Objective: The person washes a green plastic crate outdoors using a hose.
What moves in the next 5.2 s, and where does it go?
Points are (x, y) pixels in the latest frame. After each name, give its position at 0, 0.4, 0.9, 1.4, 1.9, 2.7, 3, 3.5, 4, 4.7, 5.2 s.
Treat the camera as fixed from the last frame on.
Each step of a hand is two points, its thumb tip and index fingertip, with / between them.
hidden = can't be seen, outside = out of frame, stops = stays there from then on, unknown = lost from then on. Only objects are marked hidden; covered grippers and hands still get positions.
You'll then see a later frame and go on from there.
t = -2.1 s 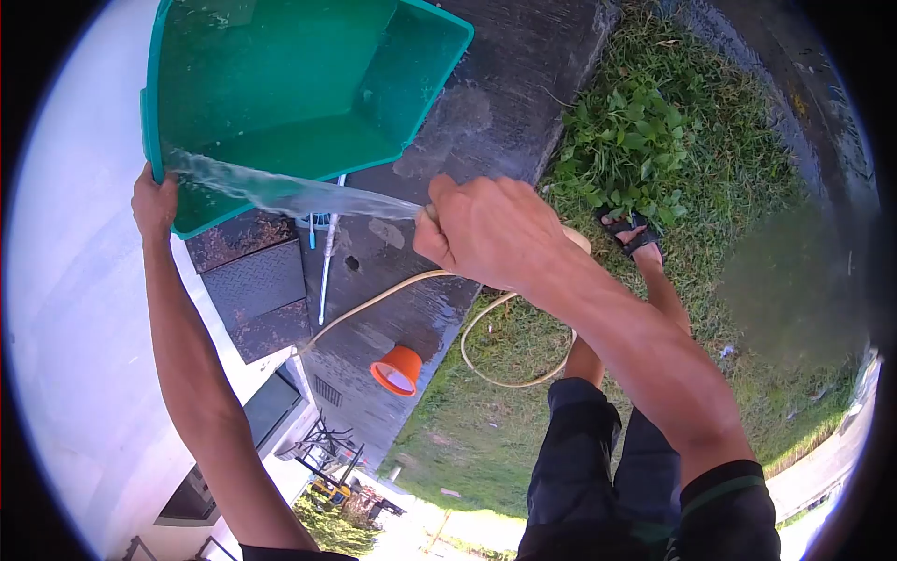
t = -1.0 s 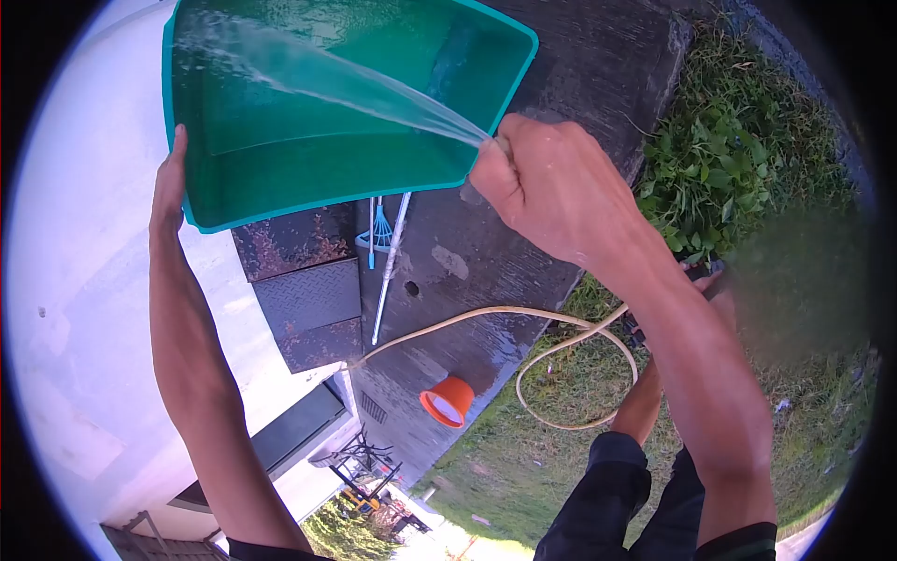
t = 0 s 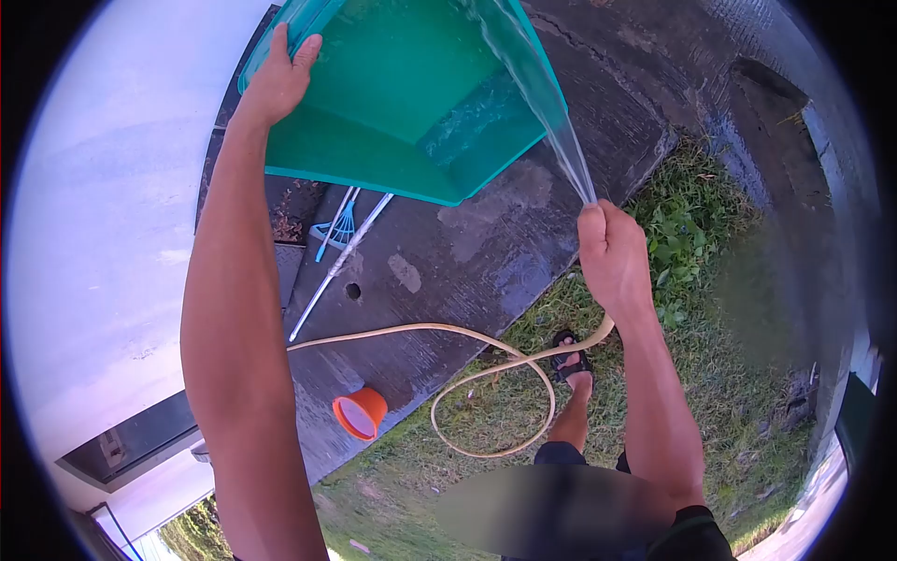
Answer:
green plastic crate: (406, 91) (409, 98) (414, 102) (425, 94) (421, 65) (441, 4) stops
yellow garden hose: (524, 359) (520, 359) (538, 362) (551, 365) (585, 365) (613, 404) (580, 482) (502, 553) outside outside outside
left hand: (318, 35)/(279, 28) (313, 44)/(277, 29) (334, 47)/(288, 31) (394, 47)/(343, 12) (421, 51)/(371, 23) (487, 53)/outside (557, 385)/(534, 321) (516, 533)/(489, 482) (451, 512)/(448, 514) outside outside
right hand: (586, 213)/(585, 240) (529, 251)/(543, 266) (598, 258)/(606, 273) (653, 264)/(654, 282) (654, 279)/(661, 290) (712, 301)/(708, 319) (711, 352)/(696, 367) (649, 529)/(628, 560) outside (460, 467)/(468, 491) (503, 437)/(503, 464)

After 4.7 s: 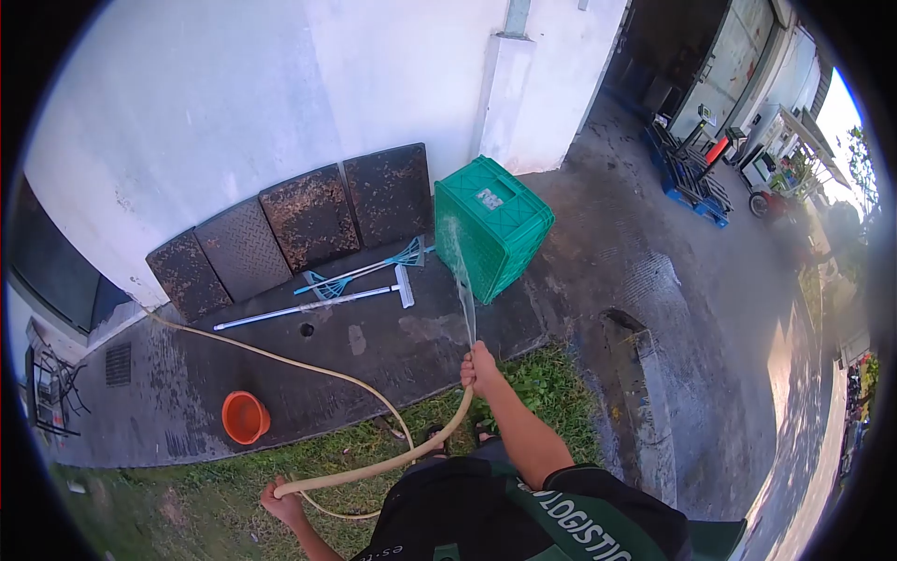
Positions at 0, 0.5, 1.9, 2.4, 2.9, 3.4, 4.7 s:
yellow garden hose: (399, 460) (402, 457) (415, 469) (425, 460) (434, 455) (430, 464) (447, 470)
left hand: (279, 475)/(284, 497) (285, 482)/(290, 503) (302, 468)/(303, 487) (314, 465)/(312, 482) (322, 460)/(321, 477) (314, 462)/(316, 481) (334, 461)/(328, 477)
right hand: (474, 344)/(471, 358) (481, 350)/(475, 365) (502, 379)/(497, 394) (511, 383)/(504, 396) (527, 340)/(521, 358) (517, 370)/(512, 385) (541, 369)/(534, 389)

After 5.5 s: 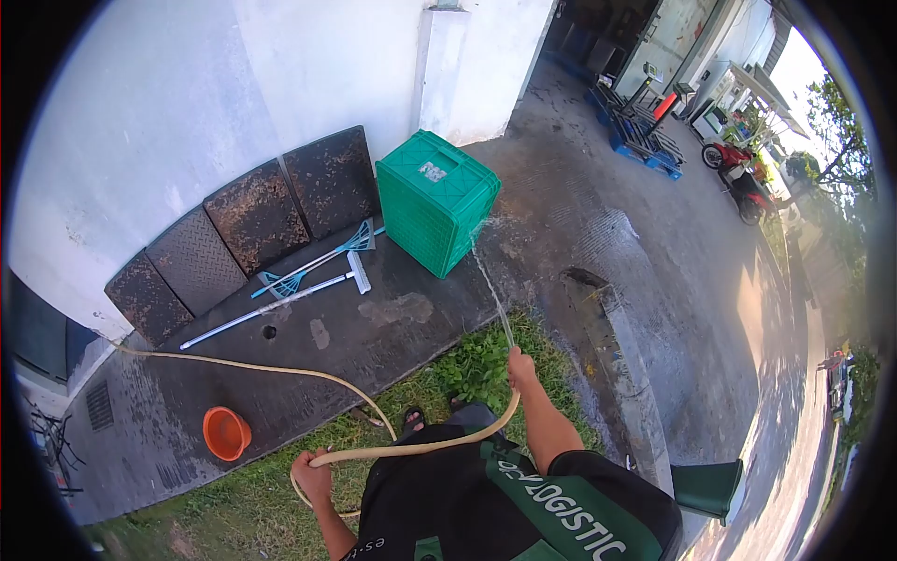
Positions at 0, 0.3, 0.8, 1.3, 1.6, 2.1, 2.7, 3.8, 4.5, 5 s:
yellow garden hose: (432, 446) (430, 443) (449, 434) (449, 435) (432, 438) stops
left hand: (321, 450)/(319, 468) (328, 446)/(320, 465) (333, 428)/(332, 432) (349, 414)/(341, 423) (334, 440)/(327, 450) (337, 443)/(331, 451) stops
right hand: (517, 345)/(514, 365) (519, 350)/(515, 370) (515, 358)/(512, 380) (517, 367)/(512, 384) (515, 368)/(513, 388) (518, 374)/(517, 395) (518, 376)/(517, 396) (517, 377)/(512, 397) (515, 377)/(515, 398) (524, 368)/(520, 388)

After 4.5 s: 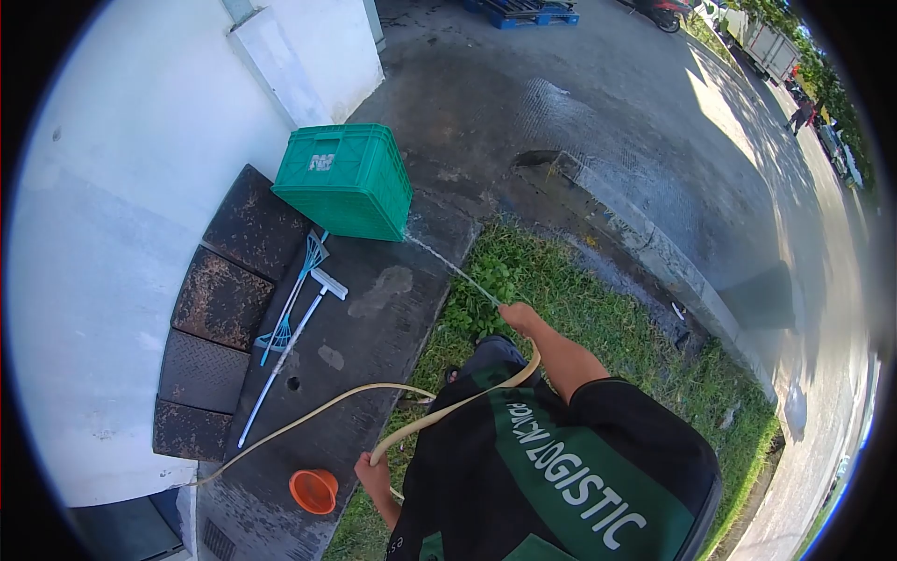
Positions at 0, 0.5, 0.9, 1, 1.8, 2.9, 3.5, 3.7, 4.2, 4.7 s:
yellow garden hose: (457, 405) (456, 405) (456, 407) (457, 406) (463, 405) (548, 356) (570, 348) (576, 347) stops
right hand: (502, 303)/(514, 324) (507, 289)/(515, 310) (497, 274)/(504, 292) (498, 274)/(507, 294) (505, 273)/(514, 288) (554, 248)/(559, 265) (574, 250)/(581, 266) (574, 244)/(582, 260) (576, 238)/(583, 253) (577, 236)/(585, 250)

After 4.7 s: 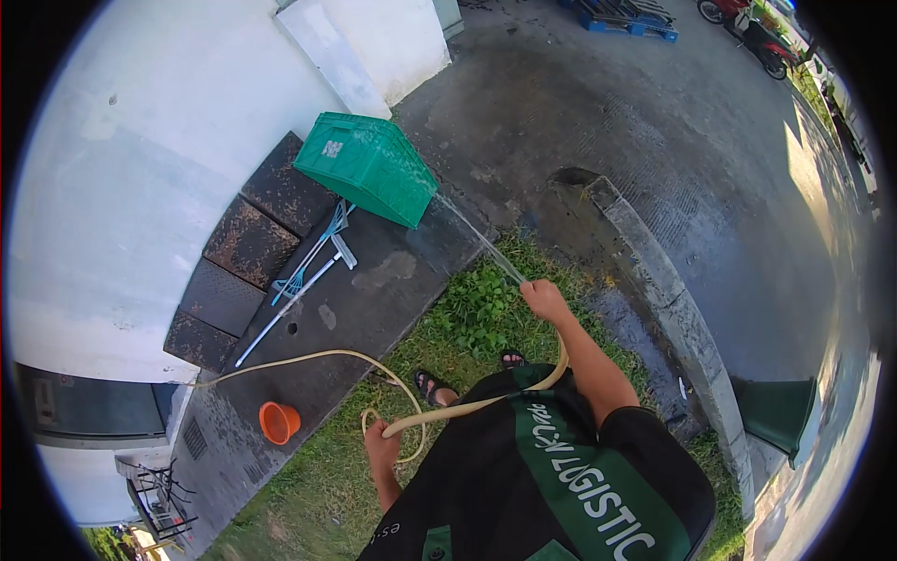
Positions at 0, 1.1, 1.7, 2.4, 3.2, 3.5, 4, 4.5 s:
yellow garden hose: (476, 404) (480, 404) (484, 399) (486, 399) (487, 403) (478, 390) (462, 359) (425, 230)
left hand: (400, 421)/(392, 436) (404, 421)/(396, 436) (407, 424)/(400, 437) (410, 428)/(403, 440) (397, 416)/(392, 433) (390, 418)/(386, 433) (385, 374)/(375, 370) (387, 134)/(364, 130)
right hand: (525, 284)/(535, 301) (531, 289)/(546, 308) (541, 310)/(550, 327) (541, 322)/(552, 341) (500, 253)/(517, 270) (471, 221)/(488, 237) (486, 210)/(496, 222) (476, 208)/(486, 218)

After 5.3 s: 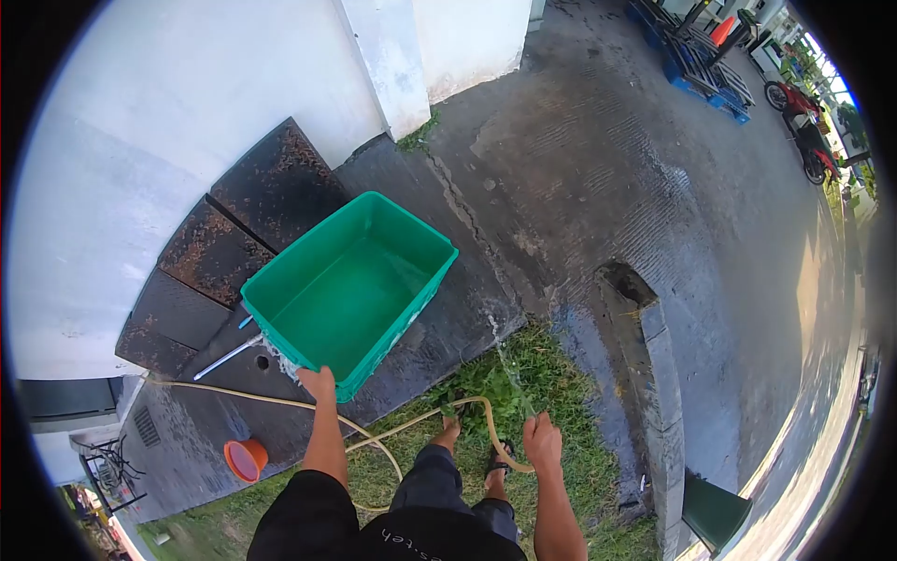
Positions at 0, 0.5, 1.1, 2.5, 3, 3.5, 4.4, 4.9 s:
green plastic crate: (348, 292) (365, 319) (371, 323) (412, 298) (411, 315) (405, 320) stops
yellow garden hose: (469, 400) (457, 389) (481, 384) (536, 416) (536, 414) (526, 402) (512, 429) (563, 465)
left hand: (325, 364)/(308, 365) (357, 411)/(349, 412) (423, 388)/(409, 373) (474, 369)/(454, 360) (465, 396)/(438, 394) (450, 410)/(428, 403) (500, 440)/(490, 436) (544, 487)/(535, 490)
right hand: (535, 419)/(540, 428) (527, 423)/(534, 431) (511, 426)/(516, 432) (564, 421)/(562, 431) (553, 420)/(555, 427) (549, 400)/(549, 405) (535, 347)/(537, 362) (578, 364)/(574, 377)

